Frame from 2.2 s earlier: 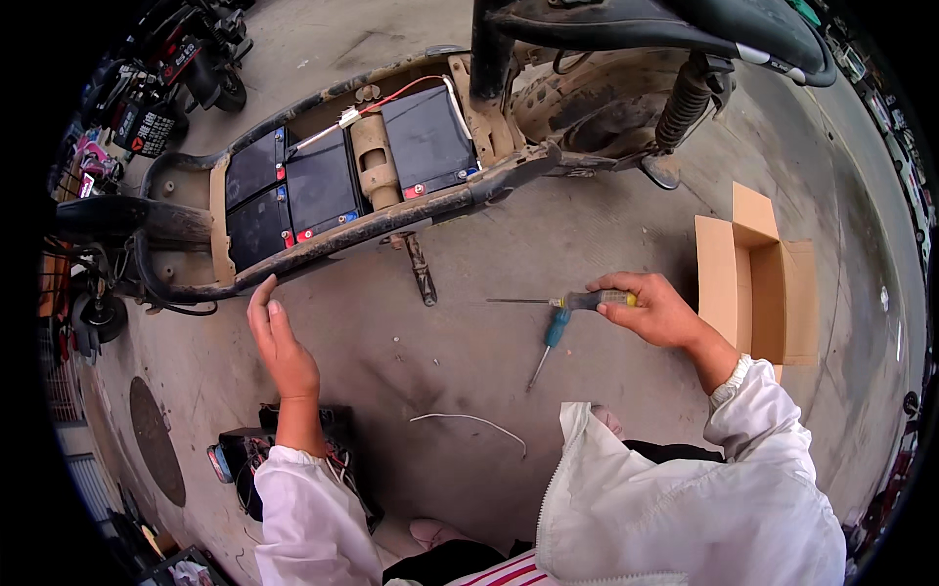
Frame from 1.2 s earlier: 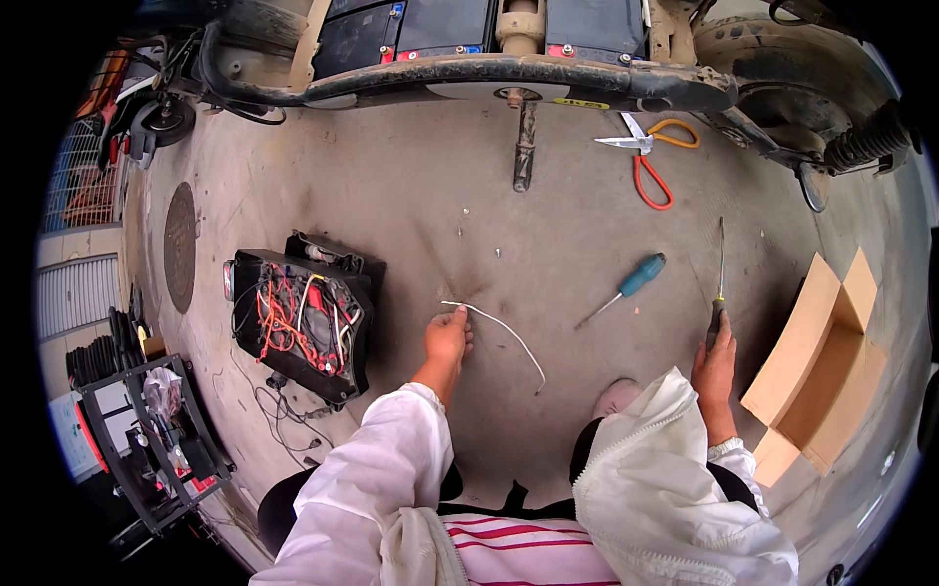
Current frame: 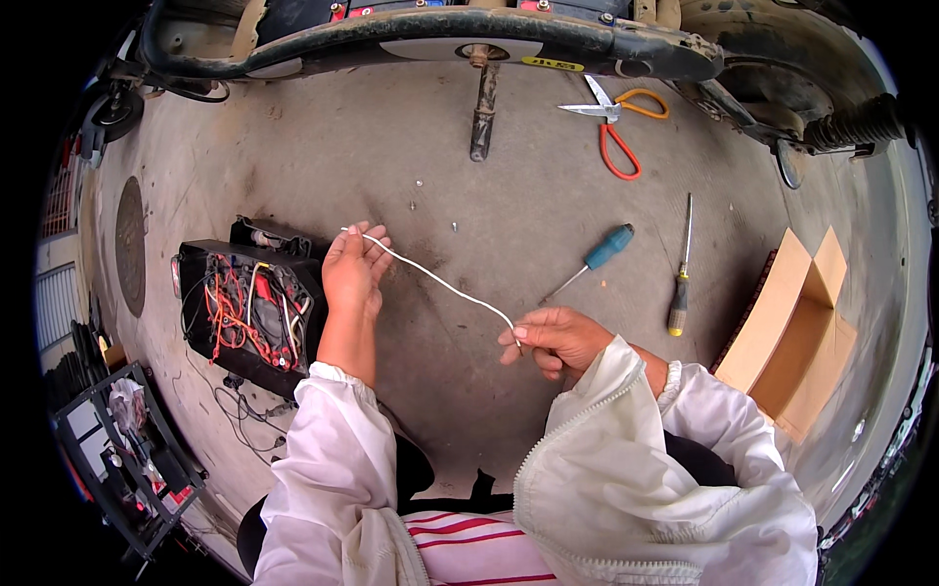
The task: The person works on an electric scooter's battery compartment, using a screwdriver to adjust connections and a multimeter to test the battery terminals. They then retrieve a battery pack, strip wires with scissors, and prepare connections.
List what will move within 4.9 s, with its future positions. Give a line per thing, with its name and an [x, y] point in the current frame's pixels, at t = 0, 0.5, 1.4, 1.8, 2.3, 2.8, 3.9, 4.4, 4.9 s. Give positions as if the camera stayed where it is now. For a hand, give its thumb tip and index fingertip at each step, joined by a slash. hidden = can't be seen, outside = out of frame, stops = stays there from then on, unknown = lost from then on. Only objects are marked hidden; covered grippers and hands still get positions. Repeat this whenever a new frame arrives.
short white wire: [439, 280] [454, 297] [430, 321] [415, 311] [413, 305] [444, 314] [470, 258] [478, 253] [482, 255]
scissors with red and orange handles: [613, 113] [613, 113] [613, 113] [614, 114] [612, 140] [513, 276] [515, 279] stops
left hand: [352, 224]/[367, 224] [403, 216]/[426, 212] [382, 239]/[394, 239] [337, 251]/[348, 243] [337, 251]/[345, 243] [448, 249]/[465, 252] [468, 261]/[475, 263] stops
right hand: [519, 328]/[504, 342] [526, 342]/[518, 335] [625, 155]/[631, 107] [626, 146]/[636, 102] [623, 156]/[637, 146] [506, 316]/[537, 273] [504, 322]/[537, 280] [506, 322]/[541, 280] [515, 323]/[539, 273]

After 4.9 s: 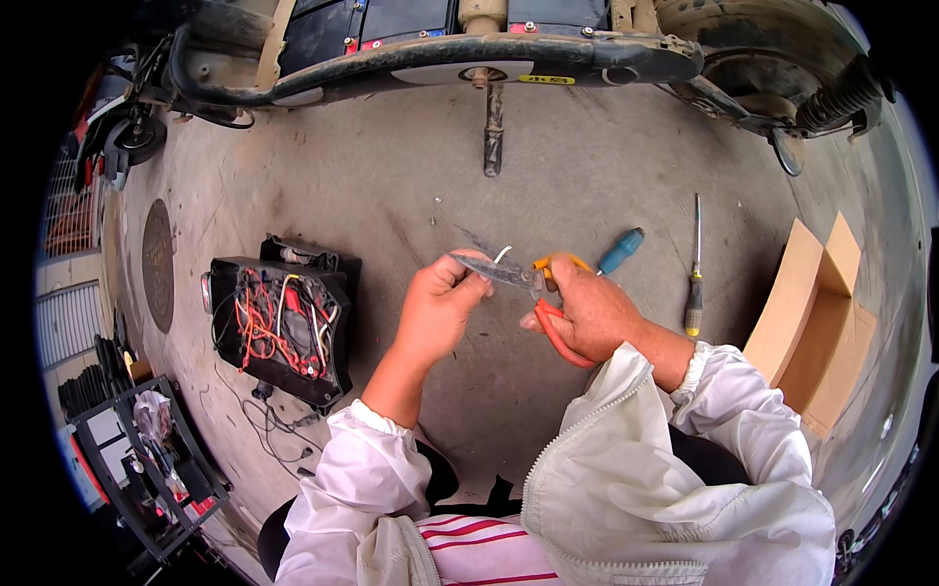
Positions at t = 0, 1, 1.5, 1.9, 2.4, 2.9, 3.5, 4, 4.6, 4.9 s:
short white wire: [496, 261] [486, 279] [488, 285] [467, 262] [486, 296] [474, 294] [457, 289] [505, 320] [518, 281] [520, 282]
scissors with red and orange handles: [534, 281] [523, 297] [524, 298] [550, 276] [549, 278] [548, 291] stops
left hand: [487, 270]/[490, 268] [518, 286]/[472, 310] [515, 286]/[469, 315] [467, 263]/[465, 290] [465, 253]/[475, 250] [397, 245]/[407, 240] [377, 242]/[385, 237] [514, 284]/[521, 279] stops
right hand: [530, 324]/[552, 277] [518, 327]/[542, 312] [519, 326]/[538, 320] [536, 292]/[558, 302] [533, 297]/[558, 304] [550, 306]/[559, 298] [542, 339]/[541, 336] [529, 263]/[523, 264] [530, 267]/[527, 270] [532, 268]/[531, 273]

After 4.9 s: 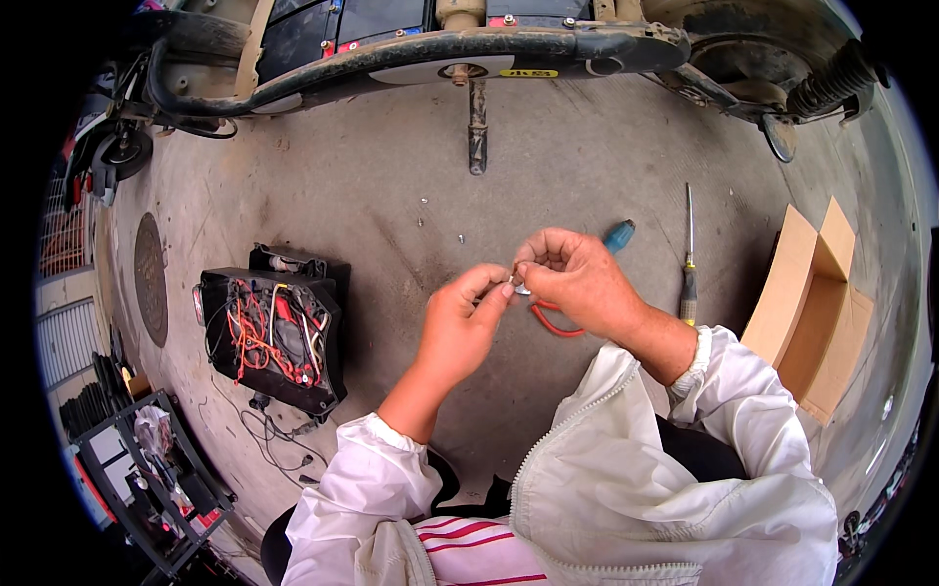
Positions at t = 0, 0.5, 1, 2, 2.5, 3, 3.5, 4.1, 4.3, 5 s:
short white wire: [509, 281] [500, 327] [509, 329] [514, 333] [515, 339] [551, 346] [541, 308] [513, 290] [409, 357] [513, 298]
left hand: [508, 287]/[513, 282] [507, 277]/[507, 269] [492, 271]/[501, 272] [504, 288]/[501, 285] [505, 305]/[498, 296] [513, 305]/[512, 309] [496, 287]/[497, 287] [510, 289]/[516, 289] [524, 300]/[526, 301] [506, 289]/[510, 298]
right hand: [521, 267]/[519, 272] [518, 272]/[516, 275] [522, 279]/[521, 276] [521, 280]/[522, 287] [525, 311]/[530, 315] [535, 326]/[550, 326] [543, 290]/[540, 296] [528, 290]/[523, 273] [526, 292]/[532, 286] [525, 312]/[512, 280]

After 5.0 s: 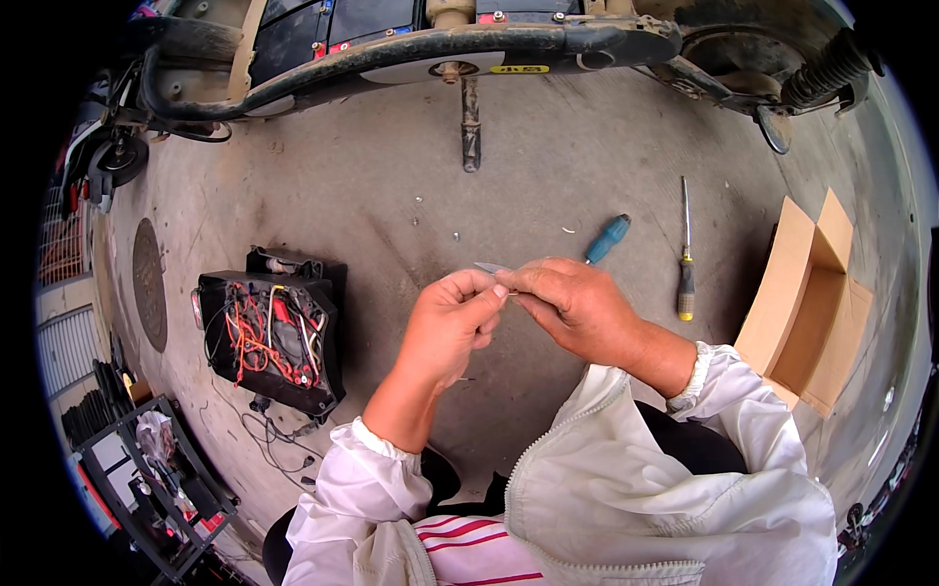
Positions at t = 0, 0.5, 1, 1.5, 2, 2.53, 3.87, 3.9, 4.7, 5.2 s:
short white wire: [508, 294] [492, 303] [501, 300] [499, 287] [509, 300] [526, 329] [559, 230] [552, 233] [502, 331] [477, 290]
left hand: [501, 285]/[504, 294] [515, 310]/[507, 298] [511, 298]/[511, 291] [492, 280]/[493, 271] [511, 302]/[481, 318] [500, 277]/[496, 318] [508, 288]/[513, 325] [513, 292]/[514, 326] [481, 400]/[455, 401] [472, 347]/[446, 369]
right hand: [520, 307]/[506, 276] [527, 290]/[530, 295] [525, 286]/[525, 301] [516, 278]/[517, 295] [513, 298]/[516, 306] [521, 287]/[541, 320] [536, 273]/[528, 279] [537, 272]/[530, 278] [512, 345]/[522, 352] [539, 273]/[540, 284]

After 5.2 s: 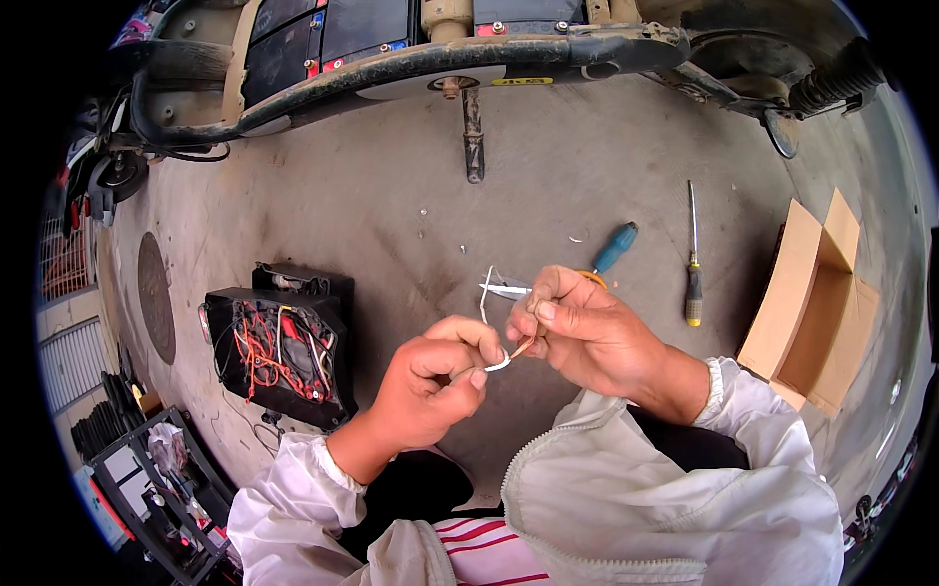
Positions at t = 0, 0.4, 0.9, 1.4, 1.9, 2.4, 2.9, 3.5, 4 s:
short white wire: [486, 318] [469, 321] [603, 305] [510, 326] [448, 361] [290, 375] [273, 365] [274, 381] [277, 390]
left hand: [482, 373]/[458, 394] [495, 355]/[482, 398] [295, 326]/[294, 361] [451, 393]/[444, 373] [444, 385]/[459, 358] [299, 376]/[321, 369] [258, 371]/[270, 354] [270, 392]/[262, 375] [276, 390]/[264, 393]
right hand: [547, 300]/[548, 310] [553, 290]/[553, 301] [624, 280]/[630, 288] [529, 284]/[534, 302] [427, 303]/[435, 314] [266, 358]/[274, 363] [256, 396]/[250, 365] [275, 387]/[286, 386] [288, 395]/[283, 393]

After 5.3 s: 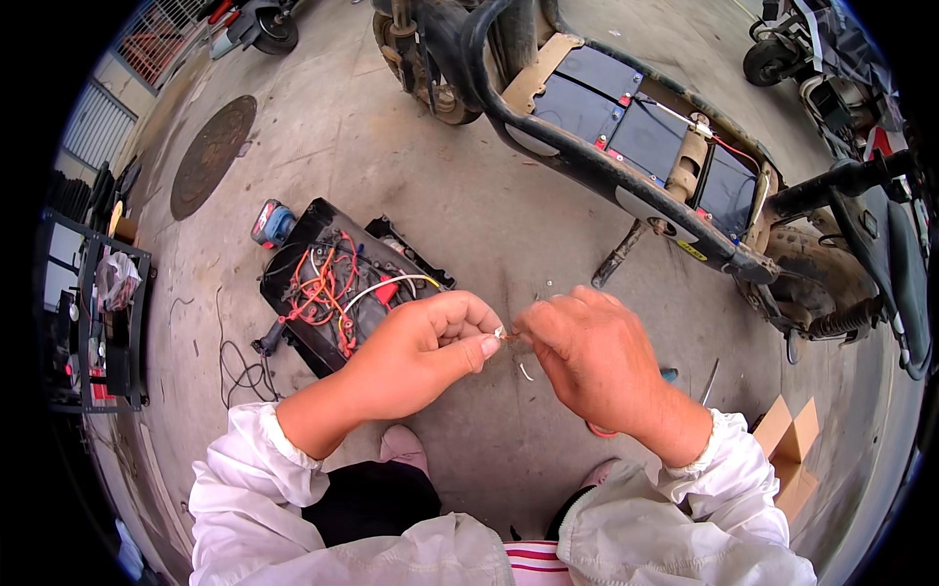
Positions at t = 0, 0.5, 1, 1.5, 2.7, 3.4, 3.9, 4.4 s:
short white wire: [503, 334] [502, 341] [492, 339] [495, 341] [608, 286] [659, 316] [655, 341] [642, 349]
left hand: [492, 337]/[493, 341] [485, 342]/[483, 333] [480, 345]/[480, 342] [492, 356]/[485, 339] [598, 264]/[601, 270] [636, 316]/[634, 322] [646, 344]/[642, 349] [640, 349]/[634, 348]
right hand: [542, 340]/[530, 328] [515, 350]/[516, 358] [521, 350]/[520, 343] [509, 346]/[509, 363] [618, 296]/[620, 309] [643, 351]/[652, 323] [668, 347]/[667, 330] [648, 354]/[652, 349]

